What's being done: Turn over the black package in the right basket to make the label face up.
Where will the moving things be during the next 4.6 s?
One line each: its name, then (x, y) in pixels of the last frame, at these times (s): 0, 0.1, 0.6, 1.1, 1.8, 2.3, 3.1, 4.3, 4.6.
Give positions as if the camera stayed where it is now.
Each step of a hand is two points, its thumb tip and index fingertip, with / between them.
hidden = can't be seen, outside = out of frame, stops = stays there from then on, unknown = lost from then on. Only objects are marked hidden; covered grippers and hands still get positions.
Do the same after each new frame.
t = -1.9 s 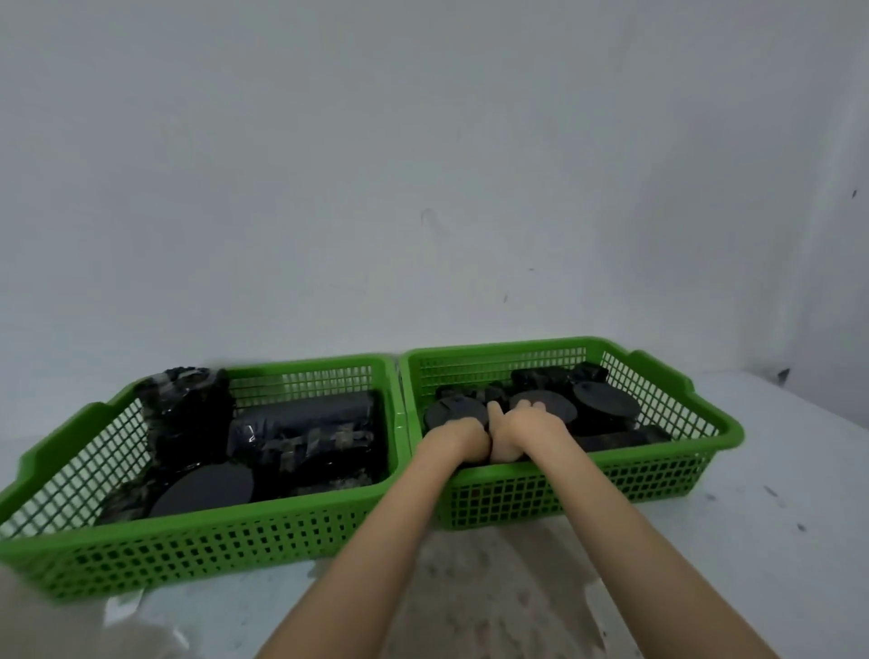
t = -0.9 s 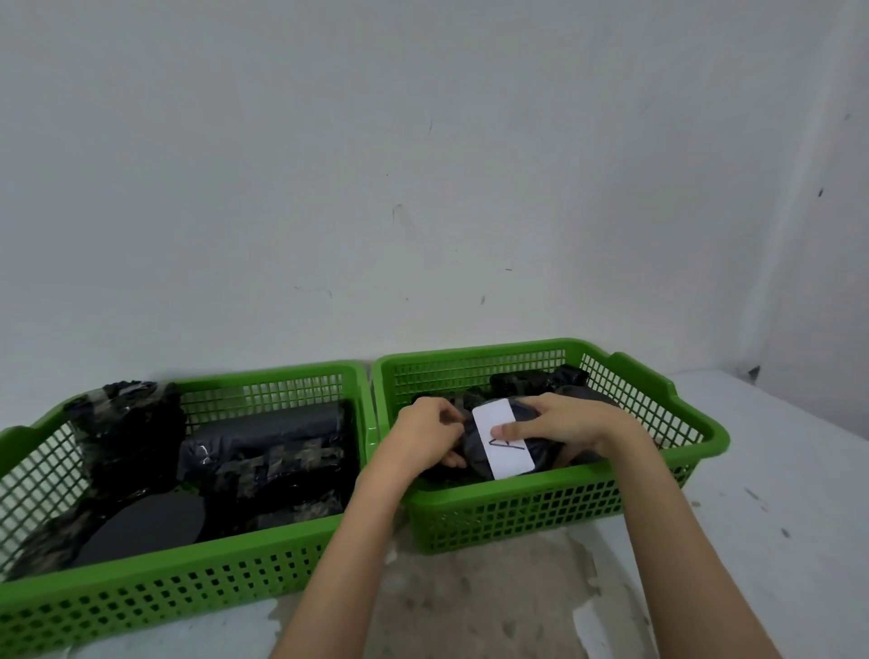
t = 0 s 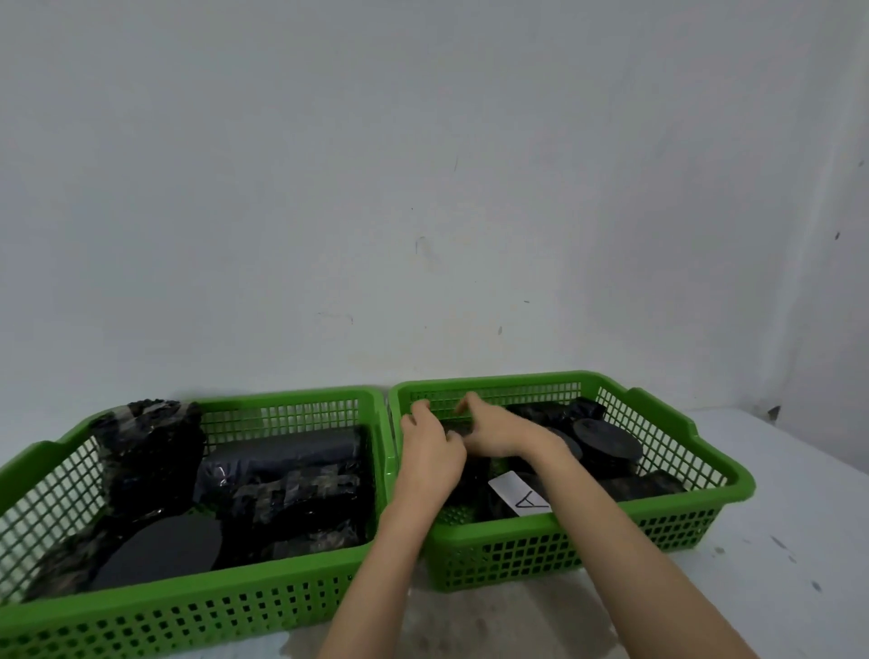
round black package labeled A: (462, 455) (461, 418) (476, 420) (472, 457) (483, 455) stops
small oblong black package labeled A: (454, 435) (454, 435) (454, 435) (454, 435) (473, 418) (460, 387) hidden (451, 428) (451, 428)
left hand: (446, 426)/(424, 393) (439, 415)/(409, 380) (459, 431)/(428, 404) (458, 451)/(444, 444) (445, 416)/(420, 404) (449, 401)/(430, 393) (461, 425)/(444, 426) (529, 434)/(525, 416) (530, 442)/(516, 439)
right hand: (439, 444)/(455, 416) (453, 384)/(465, 388) (488, 363)/(481, 403) (470, 406)/(491, 428) (486, 419)/(484, 397) (482, 365)/(501, 383) (499, 417)/(519, 398) (546, 373)/(566, 390) (553, 408)/(572, 397)

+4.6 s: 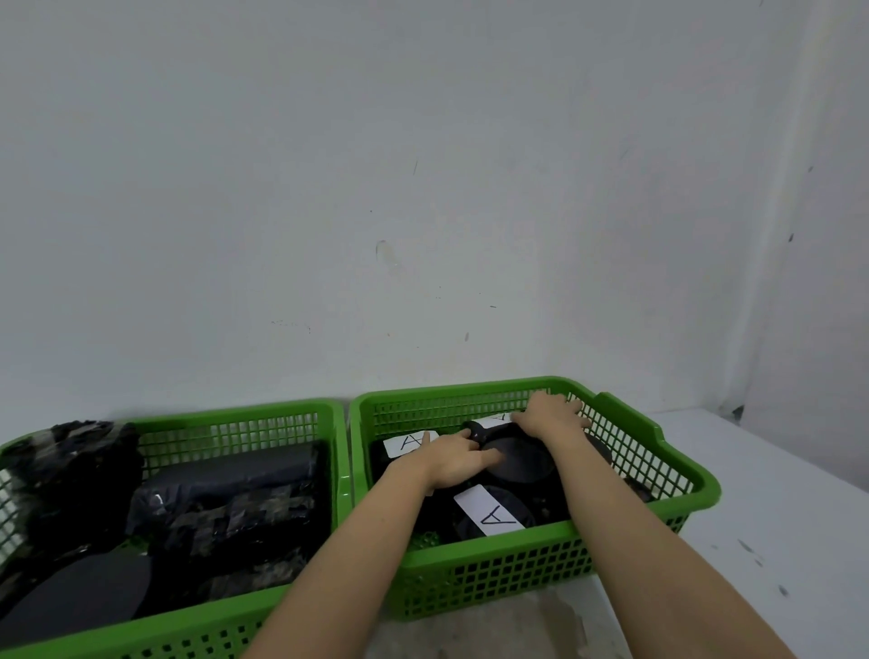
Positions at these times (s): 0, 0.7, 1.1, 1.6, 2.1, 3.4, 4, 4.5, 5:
round black package labeled A: (520, 461) (519, 460) (509, 461) (504, 406) (501, 453) (502, 462) stops
round black package labeled A: (574, 458) (574, 458) (574, 458) (574, 458) hidden (537, 413) (582, 460) (581, 468) (581, 468)
long black package labeled A: (622, 495) (622, 495) (622, 495) (622, 495) (622, 495) (622, 495) (622, 495) (587, 494) (561, 417)
left hand: (497, 453)/(484, 450) (455, 397)/(446, 427) (458, 389)/(454, 428) (520, 408)/(471, 384) (511, 477)/(472, 422) (538, 426)/(506, 384) (526, 430)/(511, 447) (514, 400)/(514, 427) (551, 474)/(548, 418)
right hand: (522, 416)/(542, 404) (482, 476)/(501, 446) (465, 465)/(488, 414) (511, 376)/(502, 393) (502, 408)/(523, 416) (520, 385)/(525, 392) (539, 430)/(547, 406) (550, 474)/(535, 453) (602, 388)/(573, 373)

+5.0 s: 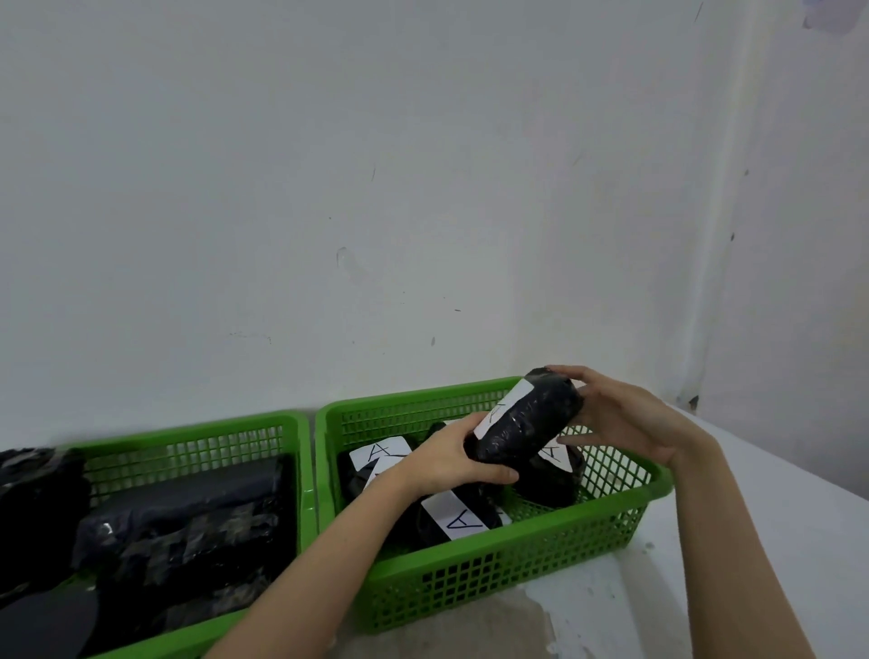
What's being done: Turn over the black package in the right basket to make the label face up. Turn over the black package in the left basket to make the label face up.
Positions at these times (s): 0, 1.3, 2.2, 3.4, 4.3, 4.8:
long black package labeled A: (524, 417) (550, 501) stops
long gray-black roll labeled B: (182, 499) hidden (110, 482) (52, 498) outside outside
bulky crinkled black package labeled B: (39, 512) (39, 512) (39, 512) (39, 512) (43, 496) (29, 446)
left hand: (516, 474)/(513, 418) (264, 459)/(254, 429) (123, 406)/(92, 434) (122, 409)/(100, 461) (48, 470)/outside outside
right hand: (563, 387)/(535, 373) (393, 504)/(389, 466) (218, 390)/(274, 372) (208, 445)/(261, 414) (36, 422)/(98, 433) outside/(77, 413)

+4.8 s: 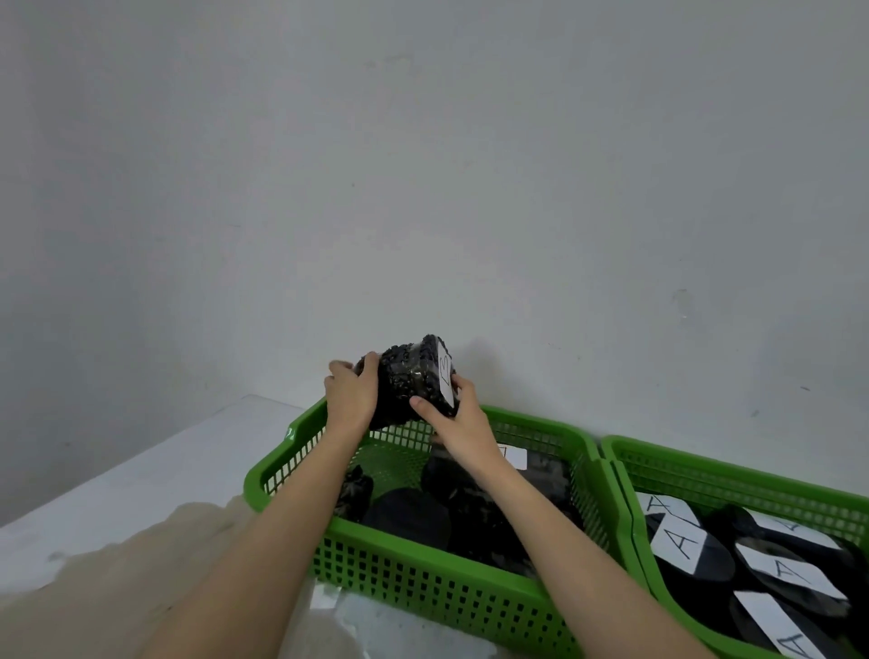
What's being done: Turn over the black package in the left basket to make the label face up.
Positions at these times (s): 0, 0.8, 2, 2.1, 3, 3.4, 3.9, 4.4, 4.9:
bulky crinkled black package labeled B: (405, 382) (399, 416) stops
long taped black package labeled B: (482, 512) (506, 506) (522, 412) (516, 426) (502, 521) stops
round black package labeled B: (407, 518) (407, 518) (407, 518) (407, 518) (406, 516) (410, 424) (390, 474) (404, 515) (405, 517)
flat taped black package labeled B: (353, 495) (353, 495) (353, 495) (353, 495) (353, 495) (353, 495) (353, 495) (353, 495) (349, 475)
left hand: (368, 354)/(357, 365) (377, 372)/(365, 364) (514, 429)/(509, 402) (511, 446)/(510, 415) (456, 525)/(411, 481) (437, 401)/(398, 393) (373, 503)/(359, 488) (365, 476)/(365, 483) (351, 513)/(365, 428)
right hand: (410, 395)/(444, 371) (451, 478)/(453, 448) (542, 368)/(529, 377) (523, 388)/(526, 397) (500, 524)/(521, 495) (472, 370)/(456, 400) (425, 460)/(421, 433) (415, 515)/(414, 482) (394, 412)/(416, 436)

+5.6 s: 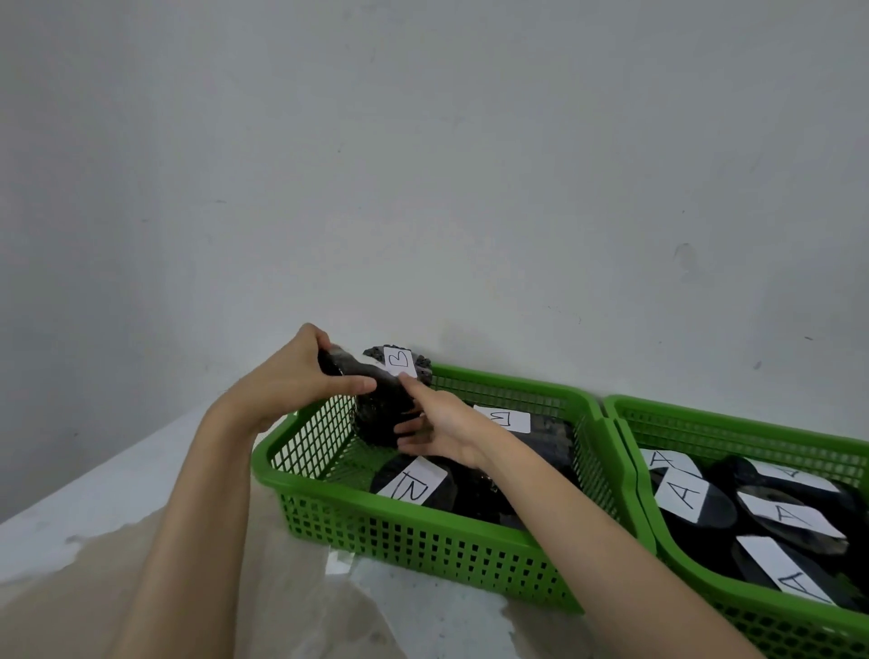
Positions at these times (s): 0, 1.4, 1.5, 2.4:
flat taped black package labeled B: (364, 376) (340, 467) stops
left hand: (372, 382)/(338, 354) (451, 486)/(449, 491) (436, 480)/(442, 484) (503, 493)/(510, 477)
right hand: (393, 375)/(389, 408) (494, 513)/(492, 505) (498, 508)/(495, 501) (560, 496)/(536, 490)

